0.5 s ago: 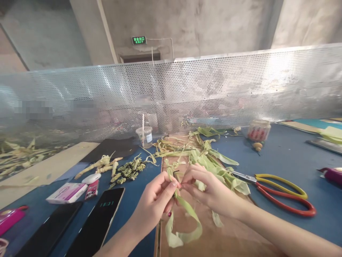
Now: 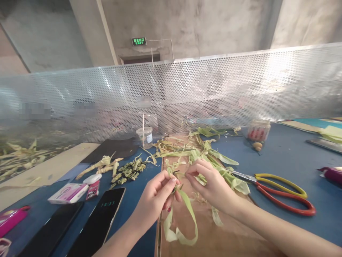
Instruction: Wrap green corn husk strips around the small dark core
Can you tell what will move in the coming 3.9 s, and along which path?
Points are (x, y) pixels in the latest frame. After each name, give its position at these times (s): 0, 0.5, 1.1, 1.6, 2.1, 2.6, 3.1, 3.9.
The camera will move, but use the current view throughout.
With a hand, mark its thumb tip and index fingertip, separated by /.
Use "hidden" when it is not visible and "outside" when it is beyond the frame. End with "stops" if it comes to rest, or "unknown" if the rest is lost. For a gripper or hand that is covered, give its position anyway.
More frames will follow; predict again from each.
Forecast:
left hand: (175, 180)/(177, 188) (177, 181)/(175, 192) (172, 177)/(172, 186) (170, 177)/(173, 183) (170, 178)/(169, 187) (174, 181)/(171, 185) (178, 180)/(181, 184) (178, 180)/(179, 183)
right hand: (191, 176)/(189, 178) (180, 196)/(188, 200) (182, 187)/(182, 188) (186, 180)/(181, 183) (192, 184)/(184, 184) (186, 195)/(187, 185) (185, 198)/(182, 200) (186, 195)/(190, 204)

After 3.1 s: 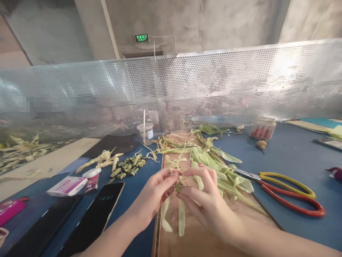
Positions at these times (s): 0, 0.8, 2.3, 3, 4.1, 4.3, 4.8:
small dark core with green corn husk strips: (178, 186) (178, 183) (180, 182) (176, 180) (175, 181) (174, 180) (185, 183)
left hand: (178, 175)/(182, 179) (178, 174)/(179, 178) (177, 177)/(175, 190) (174, 174)/(167, 187) (170, 174)/(165, 184) (170, 173)/(164, 184) (183, 185)/(183, 190)
right hand: (185, 193)/(181, 196) (186, 191)/(190, 199) (192, 201)/(195, 204) (194, 198)/(199, 202) (187, 185)/(182, 185) (188, 185)/(182, 184) (187, 181)/(187, 190)

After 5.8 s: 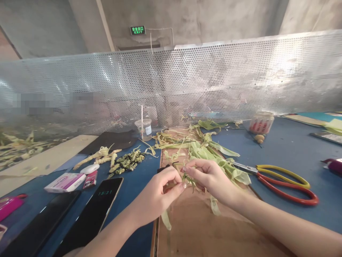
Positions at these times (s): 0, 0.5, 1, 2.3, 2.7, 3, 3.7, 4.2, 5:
small dark core with green corn husk strips: (185, 177) (180, 173) (178, 173) (181, 173) (183, 174) (183, 174) (184, 176) (183, 177) (181, 174)
left hand: (185, 184)/(178, 194) (176, 171)/(176, 186) (174, 172)/(174, 173) (176, 174)/(178, 179) (181, 179)/(182, 190) (180, 181)/(180, 193) (180, 177)/(181, 188) (179, 179)/(183, 180) (175, 177)/(179, 178)
right hand: (185, 168)/(186, 177) (188, 164)/(187, 172) (189, 169)/(185, 171) (185, 168)/(182, 174) (185, 167)/(185, 174) (186, 166)/(187, 173) (188, 165)/(186, 171) (188, 164)/(187, 171) (190, 163)/(188, 170)

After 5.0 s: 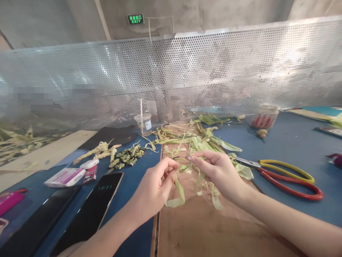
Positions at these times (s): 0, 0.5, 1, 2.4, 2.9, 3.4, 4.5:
left hand: (176, 172)/(180, 173) (179, 170)/(182, 175) (181, 174)/(182, 183) (179, 174)/(182, 175) (178, 175)/(181, 181) (177, 171)/(176, 174) (180, 173)/(179, 173)
right hand: (191, 157)/(189, 165) (193, 159)/(191, 167) (190, 162)/(191, 169) (188, 166)/(184, 170) (188, 165)/(187, 171) (185, 178)/(187, 177) (192, 181)/(203, 187)

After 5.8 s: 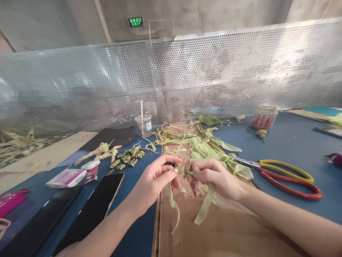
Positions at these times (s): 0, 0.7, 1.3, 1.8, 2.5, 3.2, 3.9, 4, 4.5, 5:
small dark core with green corn husk strips: (183, 171) (185, 175) (186, 184) (187, 183) (184, 176) (183, 173) (182, 172) (183, 172) (181, 164) (181, 170)
left hand: (177, 170)/(181, 166) (183, 175)/(181, 181) (185, 181)/(187, 195) (187, 177)/(184, 188) (185, 173)/(182, 184) (183, 175)/(177, 185) (180, 168)/(179, 163) (179, 167)/(178, 160) (179, 169)/(177, 168) (181, 172)/(181, 176)
right hand: (195, 177)/(207, 183) (192, 180)/(203, 188) (196, 192)/(209, 198) (196, 190)/(210, 197) (185, 169)/(188, 176) (186, 169)/(190, 178) (187, 169)/(190, 175) (189, 165)/(190, 173) (187, 165)/(188, 173) (189, 159)/(185, 170)

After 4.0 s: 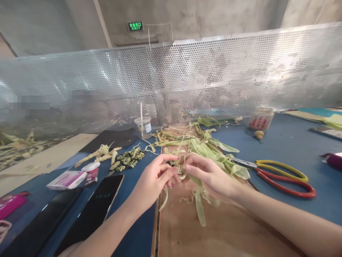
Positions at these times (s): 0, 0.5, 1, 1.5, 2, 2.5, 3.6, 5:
small dark core with green corn husk strips: (181, 172) (179, 165) (180, 171) (178, 171) (177, 172) (177, 171) (176, 171) (179, 172)
left hand: (178, 167)/(177, 161) (178, 169)/(176, 168) (180, 172)/(180, 176) (177, 169)/(173, 171) (178, 169)/(173, 172) (177, 170)/(174, 166) (177, 166)/(175, 162) (182, 170)/(178, 169)
right hand: (187, 166)/(188, 173) (186, 165)/(187, 173) (187, 160)/(183, 170) (181, 174)/(180, 174) (181, 175)/(178, 179) (182, 175)/(182, 173) (183, 179)/(188, 144) (178, 183)/(183, 147)

